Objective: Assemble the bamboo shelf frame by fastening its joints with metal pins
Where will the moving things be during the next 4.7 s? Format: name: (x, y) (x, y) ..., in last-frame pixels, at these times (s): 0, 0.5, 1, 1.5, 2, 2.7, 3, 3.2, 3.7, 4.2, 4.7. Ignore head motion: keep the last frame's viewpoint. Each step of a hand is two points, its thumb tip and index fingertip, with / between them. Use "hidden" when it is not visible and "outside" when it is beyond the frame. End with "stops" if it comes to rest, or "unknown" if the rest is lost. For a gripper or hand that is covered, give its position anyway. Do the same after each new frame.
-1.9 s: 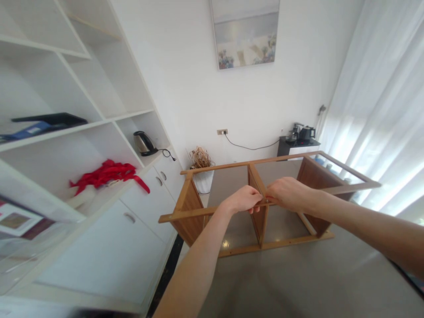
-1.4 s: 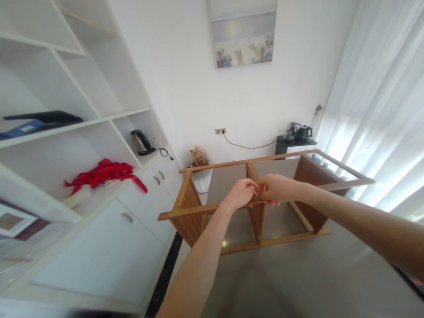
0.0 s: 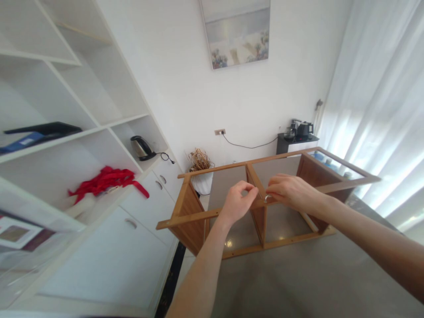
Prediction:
small metal hex key: (267, 197) (263, 193) (259, 189) hidden hidden hidden hidden (262, 203) (267, 198) (261, 198) (268, 199)
left hand: (257, 191)/(257, 194) (266, 203)/(265, 205) (254, 190)/(256, 190) (257, 196)/(262, 198) (259, 194)/(260, 196) (283, 208)/(275, 216) (274, 207)/(269, 217) (262, 204)/(259, 210) (263, 188)/(269, 188) (255, 196)/(254, 203) (258, 199)/(262, 203)

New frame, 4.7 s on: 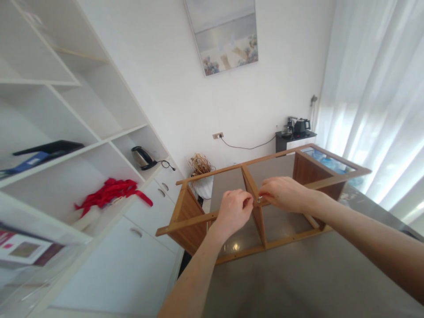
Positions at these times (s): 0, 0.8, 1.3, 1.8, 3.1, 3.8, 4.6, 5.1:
bamboo shelf frame: (256, 207) (256, 207) (256, 207) (256, 207) (264, 190) (258, 194) stops
small metal hex key: (260, 199) (259, 207) (259, 202) (259, 198) (312, 238) (270, 257) hidden hidden
left hand: (250, 200)/(254, 203) (246, 200)/(250, 203) (233, 199)/(238, 194) (250, 209)/(250, 207) (261, 209)/(261, 217) (246, 229)/(246, 239) (280, 311)/(290, 311) (291, 265)/(321, 295)
right hand: (264, 196)/(265, 202) (259, 196)/(258, 200) (257, 196)/(255, 198) (261, 196)/(263, 202) (307, 238)/(304, 247) (270, 249)/(274, 260) (272, 249)/(274, 260) (263, 246)/(274, 254)

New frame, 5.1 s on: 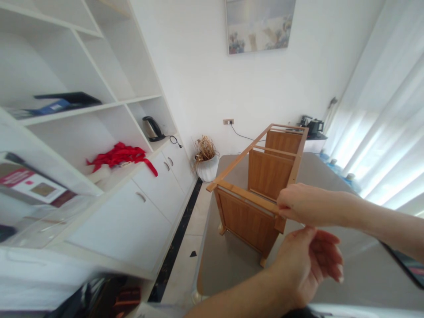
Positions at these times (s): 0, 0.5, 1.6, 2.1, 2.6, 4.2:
bamboo shelf frame: (270, 177) (270, 177) (270, 177) (270, 177) (274, 175) (277, 170)
small metal hex key: hidden hidden (294, 228) (296, 227) (291, 224) (297, 213)
left hand: (308, 225)/(336, 245) (309, 226)/(337, 245) (308, 240)/(301, 259) (306, 229)/(289, 208) (307, 232)/(294, 214) (248, 164)/(247, 167)
right hand: (283, 209)/(292, 216) (284, 208)/(296, 217) (283, 215)/(298, 224) (287, 214)/(301, 227) (276, 190)/(285, 204) (293, 183)/(303, 194)

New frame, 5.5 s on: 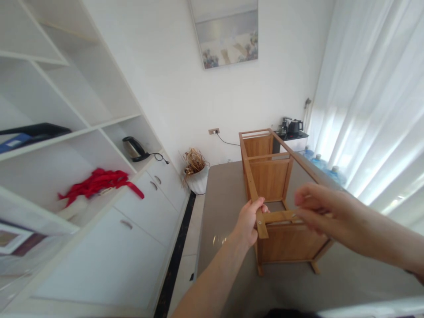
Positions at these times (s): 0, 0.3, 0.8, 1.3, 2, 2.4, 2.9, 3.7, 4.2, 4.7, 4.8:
small metal hex key: (297, 217) (277, 230) (274, 230) (252, 232) (272, 236) (269, 231) (269, 232) (255, 223) stops
left hand: (264, 199)/(264, 203) (245, 212)/(247, 212) (245, 222)/(247, 221) (247, 236)/(251, 243) (266, 245)/(269, 261) (275, 242)/(272, 259) (273, 241)/(268, 255) (252, 231)/(251, 252) (250, 228)/(250, 248) stops
right hand: (303, 212)/(305, 210) (262, 217)/(263, 218) (260, 218)/(259, 221) (257, 220)/(252, 221) (259, 222)/(255, 222) (260, 221)/(254, 222) (261, 215)/(255, 218) (262, 214)/(263, 222) (263, 217)/(263, 224) stops

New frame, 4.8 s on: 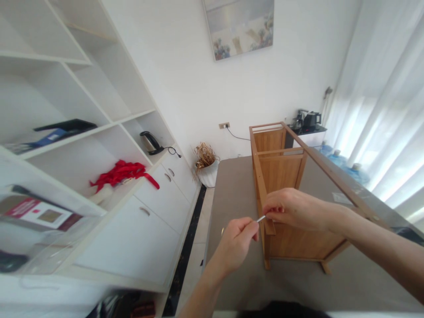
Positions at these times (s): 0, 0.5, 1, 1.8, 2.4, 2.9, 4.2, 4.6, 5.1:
small metal hex key: (261, 219) (261, 217) (261, 216) (259, 215) (262, 209) (260, 213) (257, 210) stops
left hand: (255, 225)/(255, 243) (256, 220)/(256, 238) (257, 216)/(249, 229) (255, 214)/(246, 222) (255, 207)/(254, 217) (255, 213)/(257, 223) (258, 207)/(256, 219) (259, 206)/(258, 216) (260, 206)/(257, 215)

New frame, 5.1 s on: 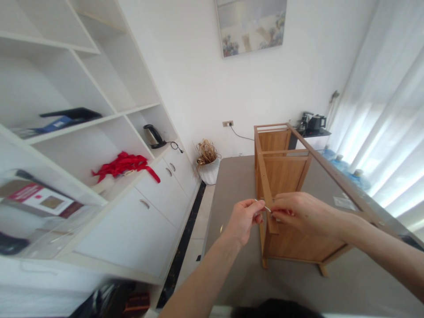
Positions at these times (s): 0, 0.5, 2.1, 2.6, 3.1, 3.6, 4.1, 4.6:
small metal hex key: (265, 207) (267, 210) (260, 198) (268, 208) (278, 219) (288, 231) (316, 229) (349, 220)
left hand: (266, 203)/(262, 213) (266, 204)/(259, 213) (263, 204)/(262, 217) (264, 230)/(266, 239) (264, 232)/(264, 243) (266, 242)/(274, 252) (287, 233)/(286, 232) (313, 229)/(296, 218)
right hand: (276, 213)/(282, 222) (277, 214)/(279, 222) (272, 210)/(274, 213) (272, 216)/(279, 221) (271, 213)/(281, 218) (272, 213)/(272, 213) (301, 214)/(305, 221) (361, 218)/(354, 225)

